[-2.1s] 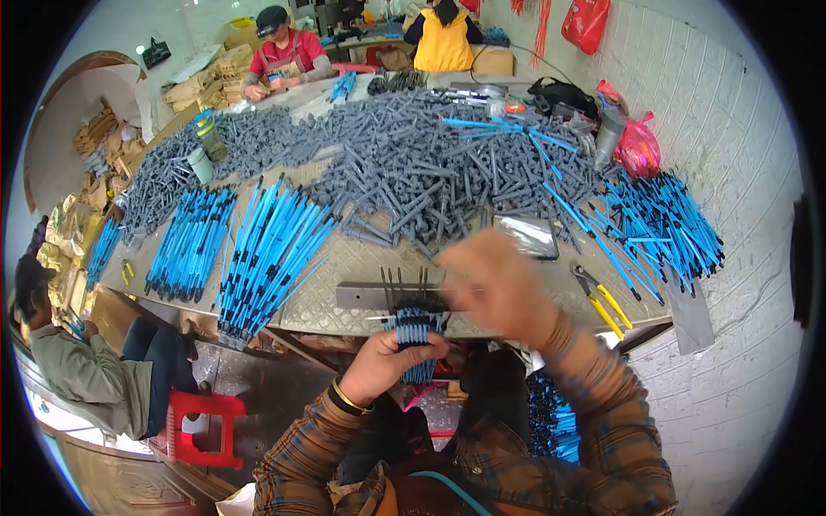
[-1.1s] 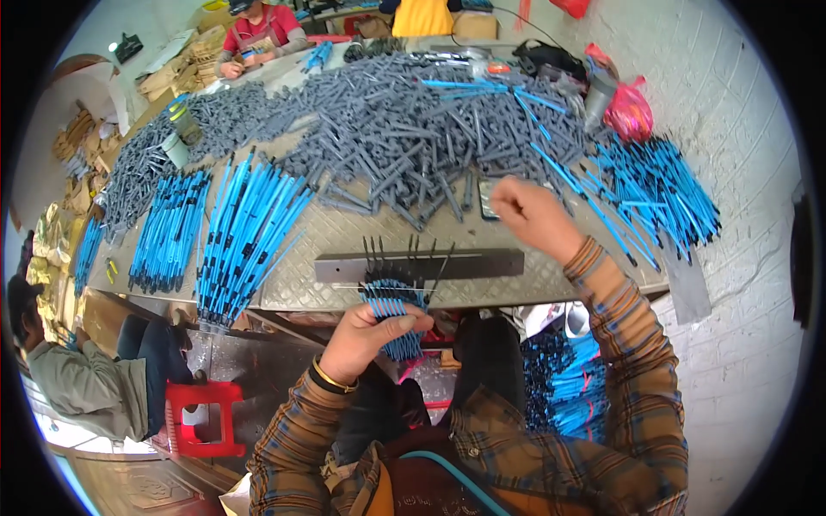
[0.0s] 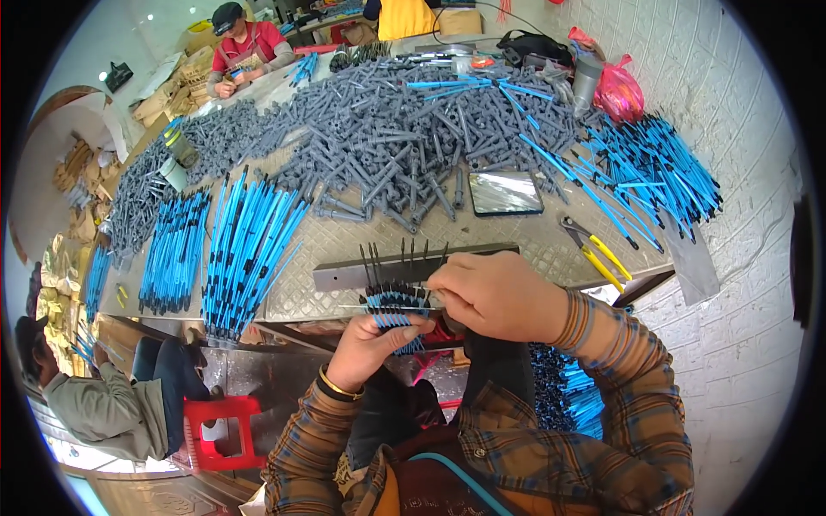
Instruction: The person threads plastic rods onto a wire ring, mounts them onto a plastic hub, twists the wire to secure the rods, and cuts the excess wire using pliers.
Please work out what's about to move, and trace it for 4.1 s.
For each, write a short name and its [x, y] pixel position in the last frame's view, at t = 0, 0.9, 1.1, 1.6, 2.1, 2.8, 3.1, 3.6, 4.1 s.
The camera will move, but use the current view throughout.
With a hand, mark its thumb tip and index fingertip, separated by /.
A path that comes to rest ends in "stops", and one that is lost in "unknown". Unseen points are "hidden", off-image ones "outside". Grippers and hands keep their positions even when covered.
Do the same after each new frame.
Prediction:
bundle of blue plastic rods: [398, 307] [394, 310] [393, 311] [392, 313] [392, 311] [398, 314] [395, 315] [394, 321] [405, 326]
thin metal wire: [421, 286] [415, 293] [411, 294] [406, 296] [404, 299] [398, 305] [391, 305] [387, 308] hidden
left hand: [413, 331]/[423, 320] [412, 334]/[422, 323] [413, 336]/[422, 325] [415, 340]/[425, 325] [416, 342]/[426, 327] [421, 347]/[435, 335] stops
right hand: [451, 293]/[436, 282] [432, 298]/[412, 288] [428, 301]/[406, 292] [421, 309]/[400, 285] [425, 312]/[407, 288] [421, 314]/[400, 294] [418, 310]/[397, 293] [414, 312]/[393, 300] [399, 306]/[391, 298]

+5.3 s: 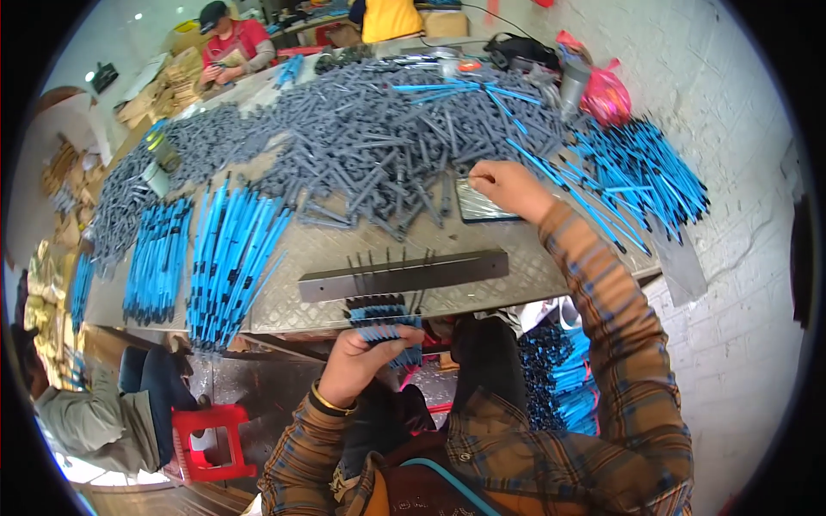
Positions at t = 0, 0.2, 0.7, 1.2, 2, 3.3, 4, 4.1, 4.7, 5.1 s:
bundle of blue plastic rods: [383, 325] [381, 320] hidden hidden hidden [374, 324] [374, 324] [373, 324] [367, 324] [365, 324]
thin metal wire: [381, 308] [372, 305] hidden hidden hidden [366, 305] [366, 306] [365, 305] [360, 306] [354, 308]
thin metal wire: hidden hidden [477, 185] [446, 237] [419, 250] [405, 249] [396, 247] [394, 247] [382, 252] [375, 253]
right hand: [472, 185]/[472, 177] [481, 196]/[484, 194] [489, 196]/[492, 196] [467, 237]/[463, 233] [449, 258]/[438, 248] [428, 254]/[417, 248] [418, 251]/[408, 248] [418, 251]/[408, 249] [403, 254]/[395, 249] [400, 253]/[390, 253]

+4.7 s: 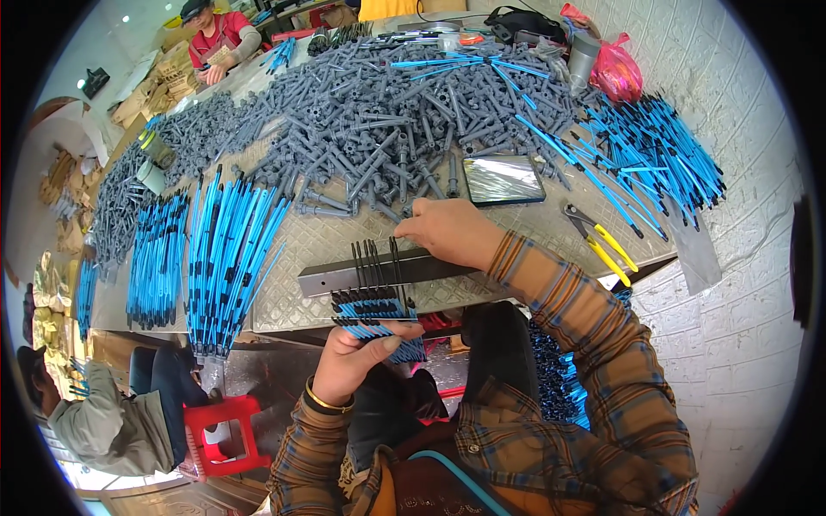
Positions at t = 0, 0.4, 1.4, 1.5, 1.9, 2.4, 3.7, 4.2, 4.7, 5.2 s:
bundle of blue plastic rods: [376, 320] [373, 320] [364, 323] [364, 321] [366, 324] [366, 323] [461, 430] [403, 394] [393, 370] [396, 367]
thin metal wire: [366, 301] [360, 302] [346, 289] [348, 287] [351, 291] hidden hidden hidden hidden hidden
thin metal wire: [390, 237] [382, 239] [359, 246] [357, 244] [374, 253] hidden hidden hidden [362, 325] [368, 327]
left hand: [396, 342]/[408, 329] [390, 343]/[403, 330] [368, 348]/[386, 332] [368, 347]/[386, 332] [369, 351]/[387, 335] [365, 347]/[382, 336] [495, 454]/[501, 440] [406, 390]/[408, 378] [343, 356]/[343, 342] [346, 342]/[350, 343]
right hand: [412, 239]/[403, 235] [409, 238]/[398, 238] [383, 250]/[370, 248] [380, 251]/[365, 245] [367, 244]/[365, 245] [405, 276]/[379, 256] [468, 460]/[439, 431] [392, 414]/[394, 403] [380, 380]/[376, 375] [382, 381]/[380, 375]

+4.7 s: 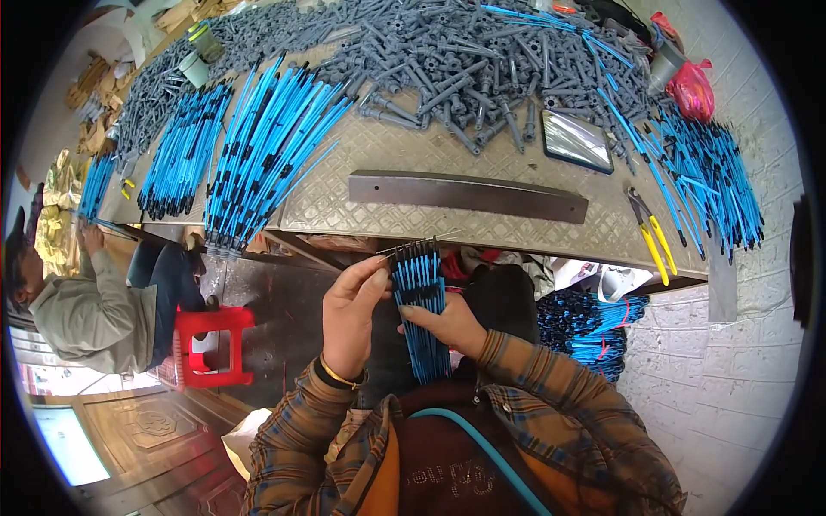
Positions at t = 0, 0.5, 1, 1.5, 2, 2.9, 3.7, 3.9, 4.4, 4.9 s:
bundle of blue plastic rods: [421, 303] [424, 302] [433, 312] [438, 316] [436, 318] [421, 310] [418, 307] [418, 308] [414, 311] [415, 317]
thin metal wire: [403, 246] [409, 250] [432, 255] [426, 275] [426, 277] [416, 246] [409, 249] [406, 250] [409, 252] [411, 257]
gray plastic hub: hidden hidden hidden [384, 92] [371, 62] [364, 253] [375, 253] [375, 252] [371, 257] [376, 258]
left hand: [377, 274]/[381, 259] [385, 259]/[389, 261] [399, 261]/[399, 257] [380, 94]/[384, 84] [381, 63]/[379, 55] [347, 238]/[362, 226] [361, 243]/[379, 233] [366, 241]/[380, 233] [380, 274]/[387, 246] [378, 279]/[383, 248]
right hand: [406, 311]/[401, 305] [406, 313]/[404, 307] [418, 315]/[413, 317] [426, 325]/[418, 321] [423, 330]/[415, 324] [405, 320]/[402, 316] [401, 319]/[398, 315] [399, 321]/[398, 316] stops

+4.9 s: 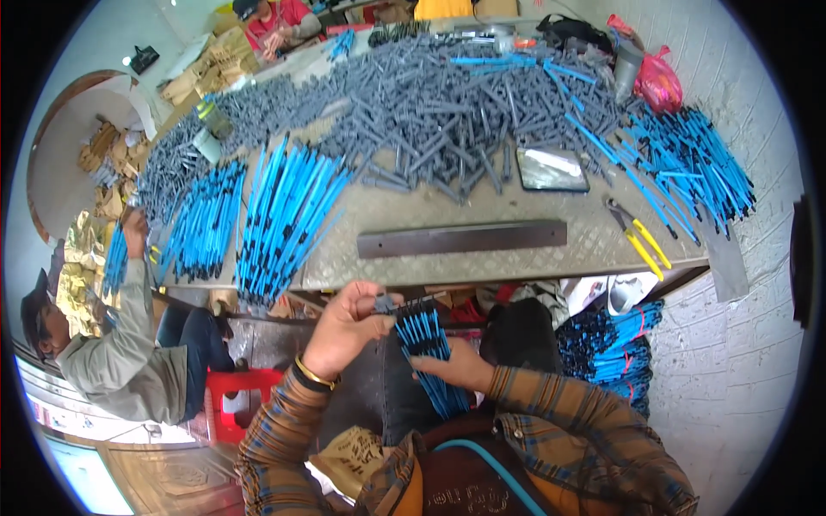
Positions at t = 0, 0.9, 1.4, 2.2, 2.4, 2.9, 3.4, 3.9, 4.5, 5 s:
bundle of blue plastic rods: [429, 355] [425, 353] [428, 351] [425, 363] [425, 365] [425, 370] [422, 366] [429, 361] [429, 368] [443, 364]
thin metal wire: [418, 302] [417, 304] [423, 301] [424, 312] [422, 316] [420, 324] [408, 316] [411, 315] [416, 314] [438, 312]
gray plastic hub: [385, 304] [388, 312] [396, 306] [396, 318] [398, 325] [396, 332] [389, 321] [394, 318] [395, 327] [418, 317]
left hand: [389, 322]/[390, 295] [390, 330]/[393, 300] [403, 323]/[400, 292] [398, 337]/[400, 303] [398, 343]/[402, 310] [399, 353]/[401, 325] [402, 345]/[399, 312] [401, 336]/[405, 309] [409, 347]/[411, 320] [428, 338]/[430, 316]
right hand: [414, 364]/[413, 362] [414, 354]/[413, 367] [419, 347]/[414, 357] [421, 357]/[413, 369] [420, 359]/[414, 370] [419, 367]/[414, 382] [412, 363]/[413, 373] [426, 349]/[417, 343] [428, 361]/[424, 348] [440, 365]/[447, 349]

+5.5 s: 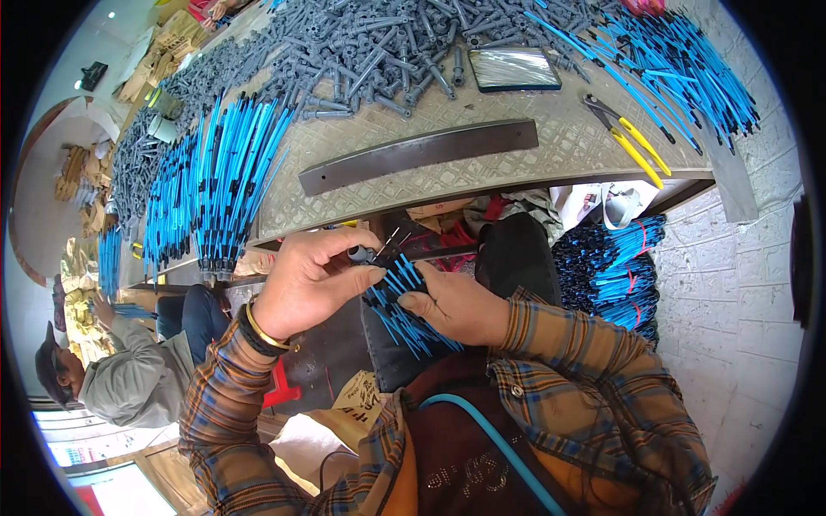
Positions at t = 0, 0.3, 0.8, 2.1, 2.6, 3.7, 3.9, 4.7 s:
bundle of blue plastic rods: [401, 299] [400, 307] [403, 303] [417, 306] [418, 310] [420, 303] [415, 306] [396, 301]
thin metal wire: [391, 243] [378, 248] [375, 238] hidden hidden hidden hidden hidden
gray plastic hub: [363, 254] [355, 267] [350, 252] [362, 251] [370, 257] [377, 242] [372, 242] [333, 245]
left hand: [375, 274]/[377, 250] [362, 285]/[369, 259] [370, 266]/[368, 247] [383, 254]/[380, 241] [390, 261]/[386, 248] [393, 244]/[392, 241] [387, 242]/[387, 239] [339, 247]/[358, 239]
right hand: [402, 299]/[414, 283] [400, 303]/[399, 303] [389, 294]/[396, 291] [405, 286]/[418, 285] [412, 295]/[418, 281] [412, 282]/[428, 275] [409, 280]/[422, 274] [390, 285]/[390, 266]

